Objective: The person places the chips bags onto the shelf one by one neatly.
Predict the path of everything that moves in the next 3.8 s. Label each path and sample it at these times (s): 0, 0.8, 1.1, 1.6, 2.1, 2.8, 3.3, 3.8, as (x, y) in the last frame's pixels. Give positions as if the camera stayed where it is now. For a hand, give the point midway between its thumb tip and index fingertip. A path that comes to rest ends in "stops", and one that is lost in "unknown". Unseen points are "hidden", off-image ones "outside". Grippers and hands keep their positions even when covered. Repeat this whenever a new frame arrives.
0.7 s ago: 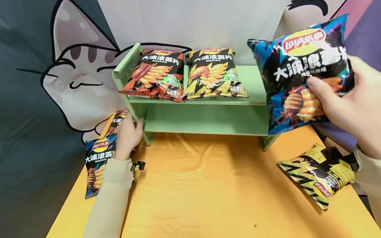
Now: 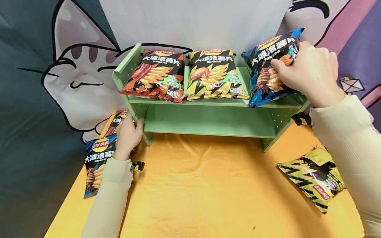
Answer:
blue chips bag: (274, 66) (271, 72) stops
right hand: (289, 59) (276, 54) (277, 62) (278, 64) (285, 81) (322, 139) (353, 177) (340, 176)

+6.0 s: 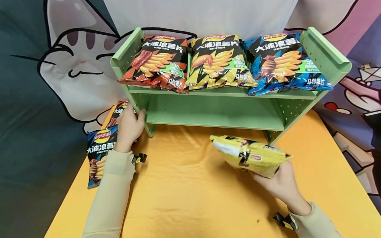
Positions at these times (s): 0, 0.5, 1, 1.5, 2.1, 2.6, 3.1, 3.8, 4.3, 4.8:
yellow chips bag: (250, 155) (224, 162) (213, 168) (221, 165) (222, 166) (221, 165) (219, 163) (217, 164) (214, 172) (227, 163)
right hand: (255, 162) (229, 159) (214, 168) (234, 166) (240, 160) (231, 158) (227, 157) (223, 159) (221, 170) (235, 160)

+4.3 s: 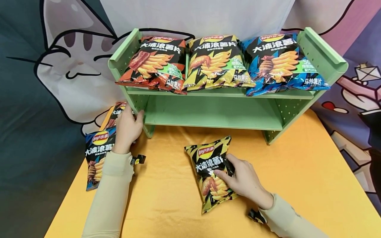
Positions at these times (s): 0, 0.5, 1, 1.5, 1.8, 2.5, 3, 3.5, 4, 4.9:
yellow chips bag: (213, 172) (226, 163) (251, 123) (255, 112) (254, 111) (251, 111) (252, 111) (256, 111) (260, 112) (260, 112)
right hand: (220, 171) (234, 160) (261, 114) (263, 107) (266, 108) (245, 110) (248, 108) (260, 114) (296, 127) (274, 135)

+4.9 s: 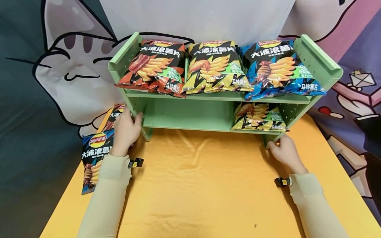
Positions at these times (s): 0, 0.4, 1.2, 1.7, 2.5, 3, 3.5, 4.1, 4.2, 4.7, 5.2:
blue chips bag: (98, 159) (98, 159) (107, 158) (107, 158) (105, 163) (109, 166) (134, 175) (180, 176) (188, 177) (194, 167) (198, 172)
left hand: (137, 107) (137, 107) (98, 144) (89, 157) (96, 163) (99, 166) (127, 172) (177, 167) (183, 164) (183, 150) (190, 158)

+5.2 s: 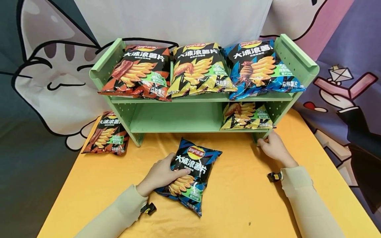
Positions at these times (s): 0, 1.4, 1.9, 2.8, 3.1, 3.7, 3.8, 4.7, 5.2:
blue chips bag: (190, 174) (179, 168) (177, 130) (200, 113) stops
left hand: (181, 161) (177, 155) (172, 119) (193, 93) (195, 105) (190, 107) (189, 105) (150, 133) (98, 133)

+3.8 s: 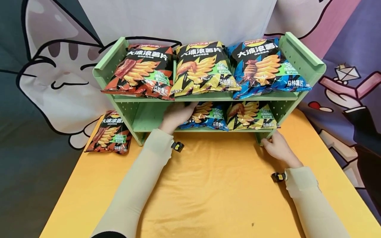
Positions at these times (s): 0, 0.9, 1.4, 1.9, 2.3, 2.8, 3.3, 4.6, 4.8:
red chips bag: (110, 134) (110, 134) (110, 134) (111, 133) (113, 133) (114, 132) (112, 134) (109, 185) (120, 189)
left hand: (192, 105) (152, 133) (101, 132) (94, 125) (104, 124) (107, 124) (102, 132) (93, 180) (105, 185)

